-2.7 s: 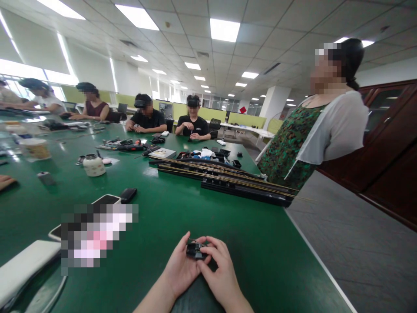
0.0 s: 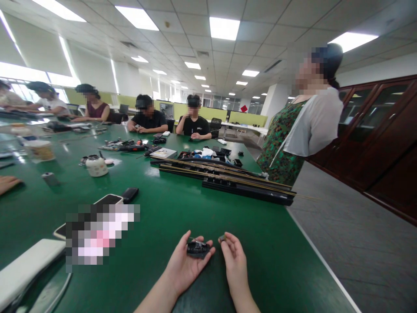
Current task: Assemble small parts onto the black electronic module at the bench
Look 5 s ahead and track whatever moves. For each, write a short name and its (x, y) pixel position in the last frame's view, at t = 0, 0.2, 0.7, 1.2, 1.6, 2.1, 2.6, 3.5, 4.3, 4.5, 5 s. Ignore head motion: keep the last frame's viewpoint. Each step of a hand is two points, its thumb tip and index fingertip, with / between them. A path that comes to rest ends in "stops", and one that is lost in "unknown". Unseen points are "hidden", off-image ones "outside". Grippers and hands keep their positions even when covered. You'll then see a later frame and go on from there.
small circuit board with metal connector: (222, 238) (221, 238) (219, 238) (210, 244) (202, 249) (199, 250) (200, 252) (198, 248) stops
right hand: (223, 241)/(225, 235) (222, 242)/(224, 235) (219, 242)/(220, 238) (212, 249)/(211, 241) (205, 256)/(203, 247) (203, 260)/(197, 250) (204, 261)/(198, 252) (206, 258)/(205, 243) stops

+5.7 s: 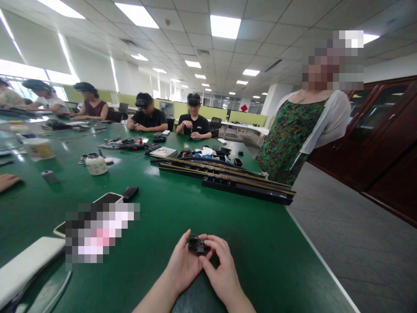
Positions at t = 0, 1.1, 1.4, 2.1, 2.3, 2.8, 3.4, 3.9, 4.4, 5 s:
small circuit board with metal connector: (200, 247) (203, 248) (210, 247) (218, 239) (220, 237) (223, 236) (224, 237) (224, 236) (222, 236) (209, 246)
right hand: (206, 258)/(203, 245) (208, 256)/(205, 248) (211, 252)/(210, 246) (218, 243)/(219, 238) (220, 242)/(222, 237) (224, 239)/(227, 235) (227, 239)/(228, 235) (226, 238)/(228, 234) (221, 239)/(225, 234) (211, 251)/(209, 243)

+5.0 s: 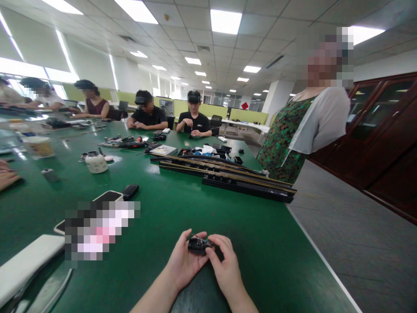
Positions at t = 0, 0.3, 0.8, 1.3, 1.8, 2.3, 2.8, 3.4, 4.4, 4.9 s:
small circuit board with metal connector: (208, 243) (201, 247) (201, 249) (201, 248) (201, 247) (200, 248) (200, 248) (199, 247) stops
right hand: (210, 249)/(208, 240) (204, 254)/(200, 245) (203, 256)/(198, 247) (204, 257)/(200, 249) (205, 258)/(202, 244) (204, 258)/(200, 248) (206, 259)/(205, 240) (206, 257)/(206, 240) stops

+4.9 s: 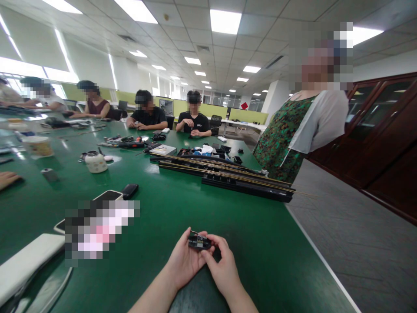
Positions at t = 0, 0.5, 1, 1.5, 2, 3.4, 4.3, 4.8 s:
small circuit board with metal connector: (200, 243) (202, 240) (202, 242) (200, 244) (200, 246) (212, 239) (221, 232) (222, 231)
right hand: (207, 253)/(206, 239) (208, 249)/(207, 237) (208, 250)/(207, 237) (207, 253)/(206, 238) (206, 256)/(203, 243) (212, 244)/(213, 236) (223, 235)/(224, 230) (225, 234)/(225, 230)

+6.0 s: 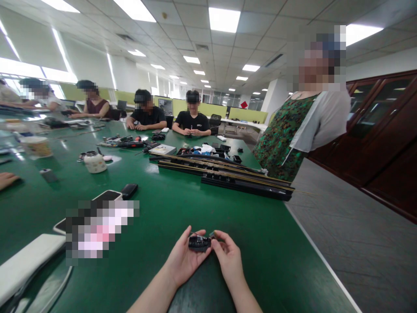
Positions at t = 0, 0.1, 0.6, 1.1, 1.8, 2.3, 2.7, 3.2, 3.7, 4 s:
small circuit board with metal connector: (212, 235) (209, 237) (202, 246) (202, 241) stops
right hand: (213, 240)/(213, 232) (210, 243)/(211, 235) (204, 253)/(199, 244) (211, 238)/(210, 229) (218, 228)/(210, 232) (218, 229)/(211, 230) (209, 241)/(206, 239) (205, 250)/(199, 242) (205, 250)/(198, 242) (205, 247)/(200, 239)

